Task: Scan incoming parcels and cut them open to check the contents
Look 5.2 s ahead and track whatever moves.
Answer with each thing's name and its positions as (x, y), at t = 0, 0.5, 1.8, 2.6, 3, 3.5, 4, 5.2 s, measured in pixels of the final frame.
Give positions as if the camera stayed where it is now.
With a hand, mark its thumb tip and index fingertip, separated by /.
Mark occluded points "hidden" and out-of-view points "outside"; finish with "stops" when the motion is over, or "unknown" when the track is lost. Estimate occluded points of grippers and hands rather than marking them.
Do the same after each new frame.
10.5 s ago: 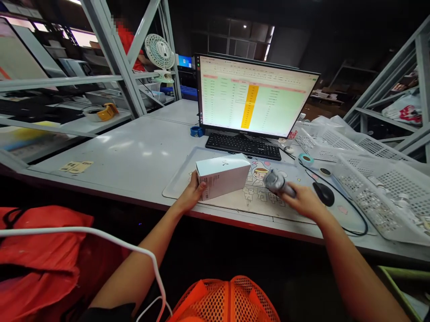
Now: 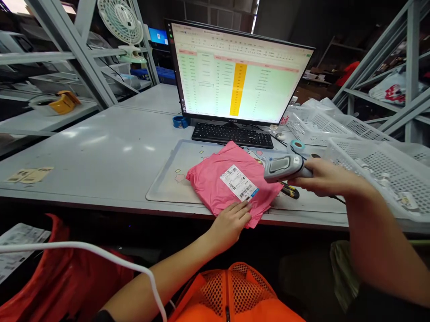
yellow and black utility knife: (290, 191) (290, 191) (290, 191) (273, 174) (238, 162) (234, 168) (277, 171) (267, 171)
pink plastic mailer: (232, 183) (233, 185) (185, 164) (207, 175) (206, 178) (209, 175) (205, 179) (213, 175)
left hand: (241, 222)/(251, 218) (237, 229)/(249, 202) (175, 179)/(176, 167) (198, 203)/(201, 205) (208, 167)/(206, 167) (207, 168)/(205, 170) (209, 171)/(202, 171) (205, 149)/(198, 157)

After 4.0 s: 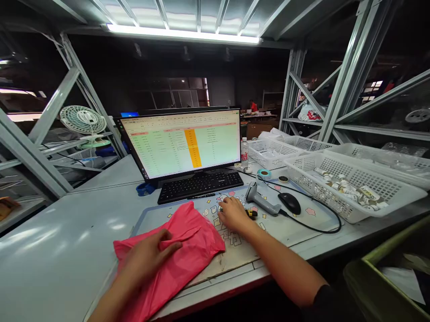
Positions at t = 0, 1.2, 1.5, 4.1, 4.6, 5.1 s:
gray barcode scanner: (261, 199) (261, 199) (261, 199) (261, 199) (261, 199) (254, 192)
pink plastic mailer: (171, 255) (179, 247) (155, 259) (429, 288) stops
white and yellow packet marked 1894: hidden (184, 247) (166, 257) (163, 239) (152, 240) (167, 244)
left hand: (176, 240)/(169, 243) (167, 217)/(161, 228) (134, 217)/(130, 234) (103, 260)/(129, 234) (99, 277)/(92, 264) (196, 249)/(194, 236)
right hand: (214, 214)/(214, 208) (188, 274)/(196, 270) (205, 308)/(205, 305) unknown

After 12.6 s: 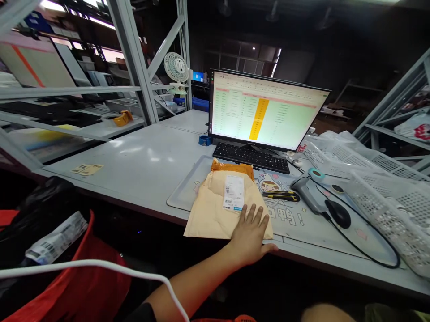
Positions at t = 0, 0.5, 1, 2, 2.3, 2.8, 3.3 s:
gray barcode scanner: (307, 194) (307, 194) (304, 183) (262, 181) (260, 180) (297, 181) (304, 190)
left hand: (281, 248)/(268, 217) (274, 256)/(268, 222) (274, 257)/(271, 221) (274, 255)/(271, 221) stops

